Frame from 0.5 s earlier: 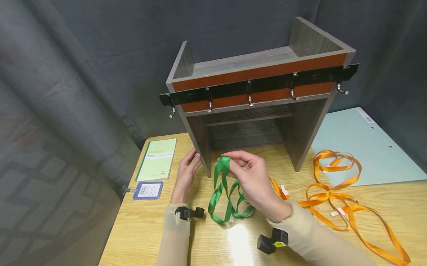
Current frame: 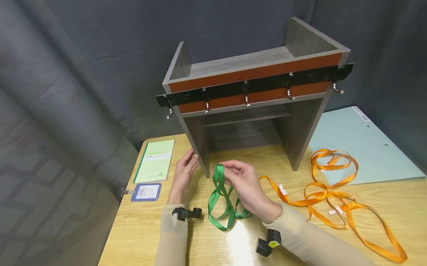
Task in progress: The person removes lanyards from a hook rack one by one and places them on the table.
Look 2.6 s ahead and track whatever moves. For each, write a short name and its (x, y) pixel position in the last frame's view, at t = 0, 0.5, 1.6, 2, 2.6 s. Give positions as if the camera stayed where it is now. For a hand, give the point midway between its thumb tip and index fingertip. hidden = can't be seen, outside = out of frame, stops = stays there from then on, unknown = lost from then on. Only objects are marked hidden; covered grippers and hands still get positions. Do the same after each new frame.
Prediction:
green lanyard: (220, 194) (217, 198) (215, 202) (217, 203) (221, 204)
right hand: (220, 169) (216, 173) (216, 183) (218, 185) (223, 187)

